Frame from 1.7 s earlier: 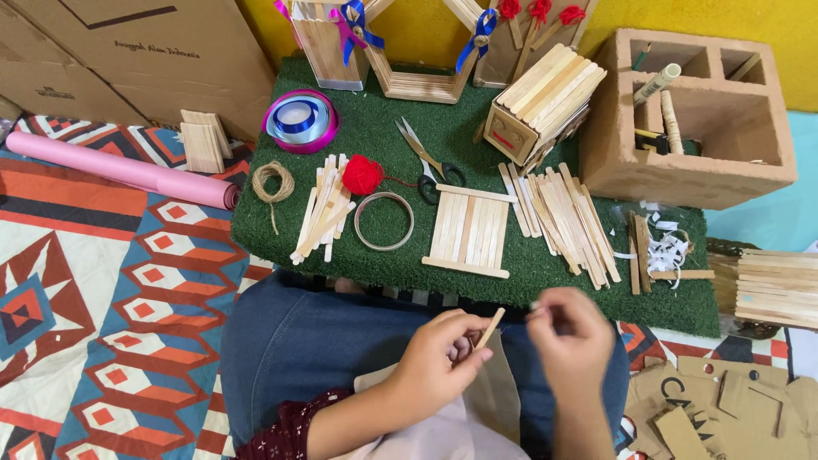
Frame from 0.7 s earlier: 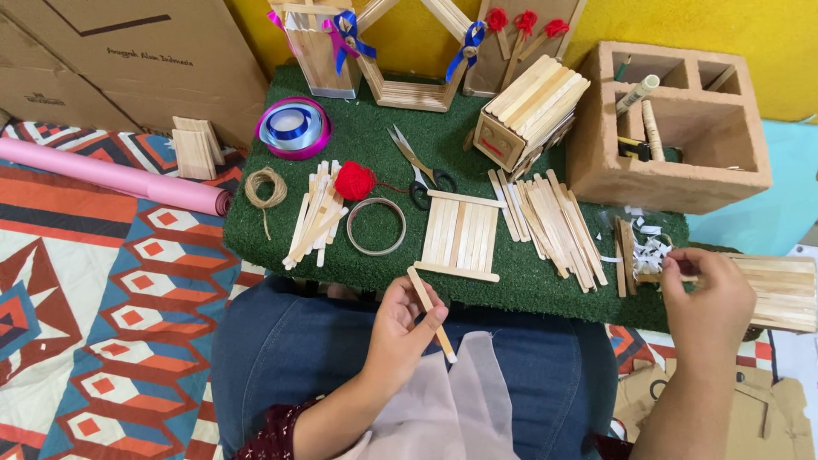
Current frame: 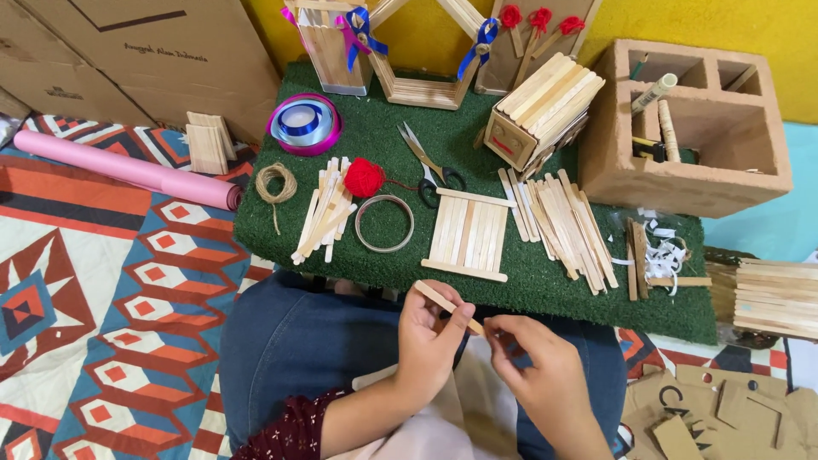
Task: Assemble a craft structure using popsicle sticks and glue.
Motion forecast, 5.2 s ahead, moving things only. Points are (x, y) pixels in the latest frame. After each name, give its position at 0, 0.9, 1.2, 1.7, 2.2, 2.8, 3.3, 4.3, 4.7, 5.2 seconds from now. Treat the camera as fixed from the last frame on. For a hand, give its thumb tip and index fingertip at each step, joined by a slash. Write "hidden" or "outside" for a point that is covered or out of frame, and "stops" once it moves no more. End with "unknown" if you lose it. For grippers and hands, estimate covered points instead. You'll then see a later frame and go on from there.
wooden popsicle stick: (450, 307) (457, 317) (458, 318) (459, 316) (456, 315) (454, 317) (455, 322) (468, 350) (452, 322) (411, 288)
white tape backing scrap: hidden hidden hidden hidden hidden hidden hidden hidden (512, 329) (680, 265)
left hand: (469, 306)/(450, 300) (487, 321)/(488, 322) (484, 320)/(485, 324) (482, 317)/(477, 330) (480, 317)/(480, 322) (479, 319)/(478, 325) (479, 319)/(479, 323) (489, 336)/(489, 332) (479, 324)/(488, 330) (425, 302)/(439, 301)
right hand: (496, 345)/(489, 330) (496, 328)/(498, 325) (493, 330)/(497, 322) (486, 331)/(491, 322) (490, 327)/(489, 323) (490, 326)/(490, 322) (480, 326)/(486, 321) (494, 329)/(504, 320) (522, 333)/(515, 334) (689, 268)/(693, 278)

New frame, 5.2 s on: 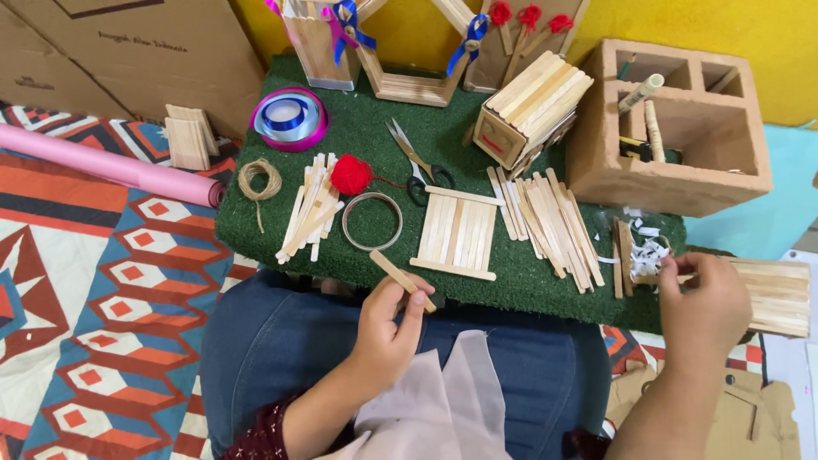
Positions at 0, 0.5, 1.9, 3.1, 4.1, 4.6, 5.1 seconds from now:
wooden popsicle stick: (403, 280) (408, 287) (525, 242) (536, 248) (459, 206) stops
black-handled scissors: (414, 158) (414, 158) (413, 165) (393, 149) stops
left hand: (417, 293)/(430, 293) (418, 295)/(423, 308) (406, 212)/(431, 180) (401, 204)/(412, 172) (434, 209)/(435, 189) (437, 203)/(435, 201) (435, 204)/(435, 201)
right hand: (672, 260)/(677, 269) (664, 259)/(659, 259) (553, 265)/(547, 258) (556, 270)/(551, 264) (495, 215)/(493, 211) (491, 214)/(488, 211) (491, 214)/(485, 212)

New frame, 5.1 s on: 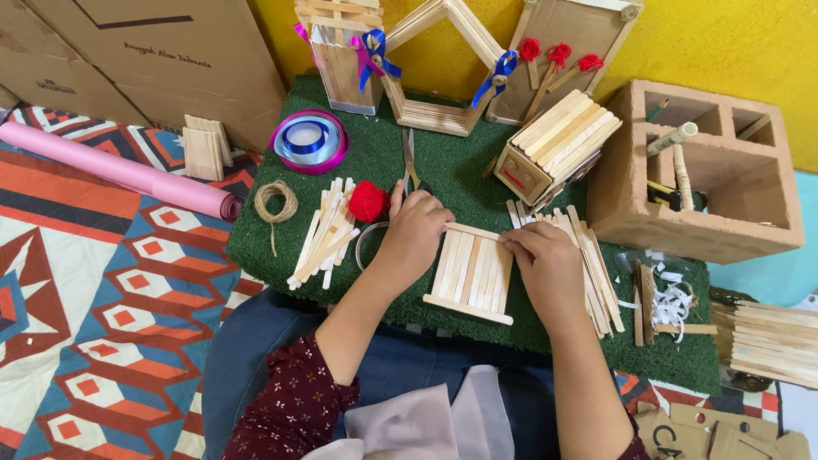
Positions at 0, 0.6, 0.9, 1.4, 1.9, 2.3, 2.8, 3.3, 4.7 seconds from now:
left hand: (451, 225)/(451, 222) (451, 223)/(449, 223) (452, 223)/(450, 223) (451, 223)/(449, 224) (455, 234)/(457, 230) (448, 230)/(455, 216) (442, 265)/(468, 239) (442, 227)/(438, 219) (451, 244)/(445, 212)
right hand: (509, 240)/(502, 237) (522, 247)/(513, 239) (522, 246)/(514, 241) (521, 246)/(514, 240) (518, 247)/(510, 242) (544, 245)/(525, 229) (512, 255)/(493, 247) (526, 247)/(522, 243) (495, 256)/(486, 237)

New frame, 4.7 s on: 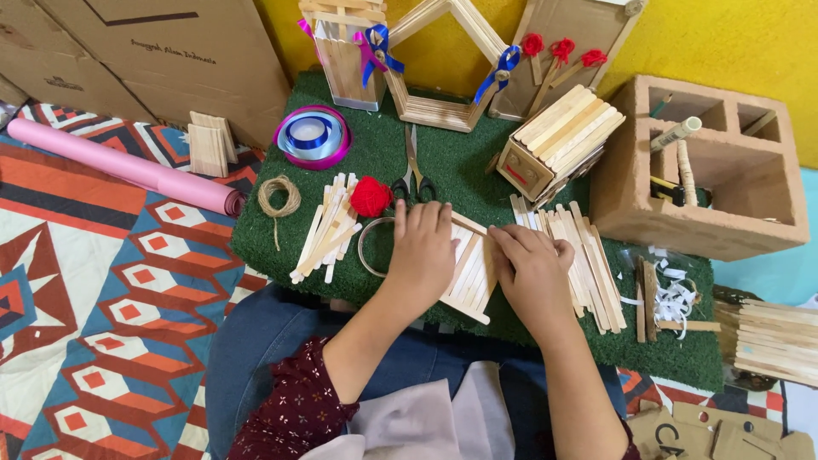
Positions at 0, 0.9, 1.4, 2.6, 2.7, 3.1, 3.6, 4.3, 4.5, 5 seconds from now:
wooden popsicle stick: (468, 224) (470, 224) (470, 226) (486, 238) (485, 238) (481, 237) (477, 235) (468, 233) stops
left hand: (454, 240)/(448, 208) (455, 214)/(459, 211) (457, 218)/(455, 219) (465, 233)/(473, 227) (464, 230)/(471, 228) (464, 226)/(466, 230) (457, 230)/(461, 230) (448, 220)/(459, 225) (435, 218)/(441, 219) (446, 224)/(444, 227)
right hand: (498, 252)/(490, 234) (501, 241)/(495, 235) (501, 243)/(493, 239) (518, 254)/(514, 246) (517, 255)/(513, 247) (516, 258)/(513, 250) (518, 255)/(510, 247) (498, 246)/(486, 241) stops

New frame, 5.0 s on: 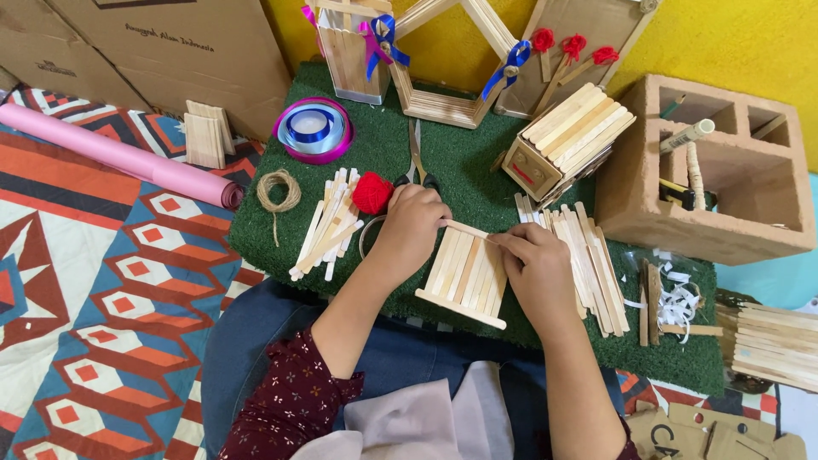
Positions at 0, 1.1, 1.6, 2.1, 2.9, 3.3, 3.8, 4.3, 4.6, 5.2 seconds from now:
wooden popsicle stick: (473, 231) (477, 237) (481, 234) (487, 228) (485, 226) (483, 226) (493, 227) stops
wooden popsicle stick: hidden hidden hidden hidden hidden hidden (331, 229) (338, 208) (436, 325) (475, 348)
left hand: (451, 221)/(448, 224) (457, 228)/(455, 226) (453, 226)/(457, 215) (447, 211)/(453, 201) (443, 210)/(447, 202) (436, 207)/(443, 203) (340, 238)/(327, 221) (328, 215)/(333, 214) (418, 326)/(430, 315) (436, 347)/(439, 332)
right hand: (507, 243)/(490, 240) (510, 241)/(502, 236) (513, 245)/(510, 243) (532, 238)/(524, 230) (530, 238)/(533, 230) (536, 236)/(525, 227) (589, 294)/(575, 281) (585, 332)/(570, 318) (508, 354)/(485, 327) (521, 359)/(514, 354)

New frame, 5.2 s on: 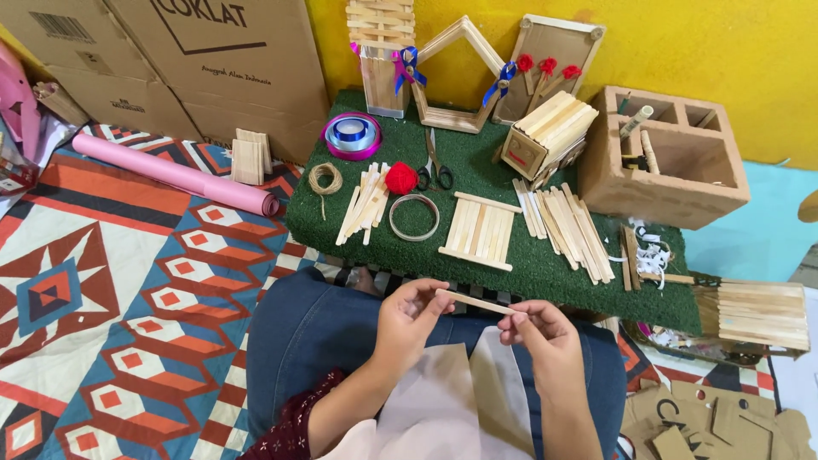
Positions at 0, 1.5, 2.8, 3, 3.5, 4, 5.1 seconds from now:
wooden popsicle stick: (477, 303) (463, 330) hidden hidden (463, 328) hidden hidden
left hand: (444, 297)/(447, 287) (476, 333)/(483, 323) (475, 327)/(482, 322) (475, 329)/(481, 322) (476, 329)/(484, 323) stops
right hand: (516, 314)/(510, 311) (490, 321)/(487, 314) (483, 328)/(485, 317) (485, 323)/(486, 316) (492, 323)/(488, 317) (486, 328)/(487, 320) (487, 330)/(488, 325)

